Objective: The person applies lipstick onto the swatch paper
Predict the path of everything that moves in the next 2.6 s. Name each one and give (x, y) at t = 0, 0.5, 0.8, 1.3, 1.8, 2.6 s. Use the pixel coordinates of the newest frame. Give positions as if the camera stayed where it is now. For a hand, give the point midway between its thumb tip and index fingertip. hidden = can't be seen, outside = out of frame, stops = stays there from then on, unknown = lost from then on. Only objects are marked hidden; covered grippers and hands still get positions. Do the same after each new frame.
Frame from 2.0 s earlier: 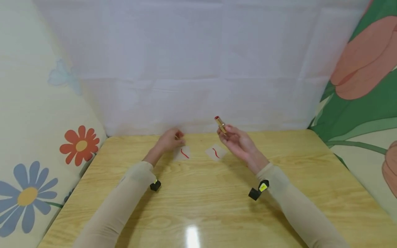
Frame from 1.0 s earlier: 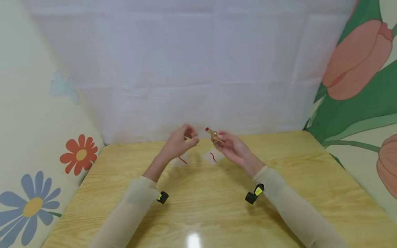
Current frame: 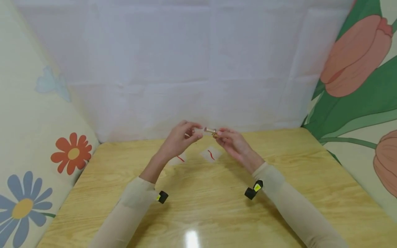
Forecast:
gold lipstick tube with red tip: (212, 132) (210, 135) (209, 136) (209, 137) (209, 140) (211, 134)
clear lipstick cap: (199, 132) (204, 134) (204, 135) (204, 136) (205, 139) (209, 131)
left hand: (189, 132) (191, 135) (192, 137) (192, 138) (192, 139) (191, 136)

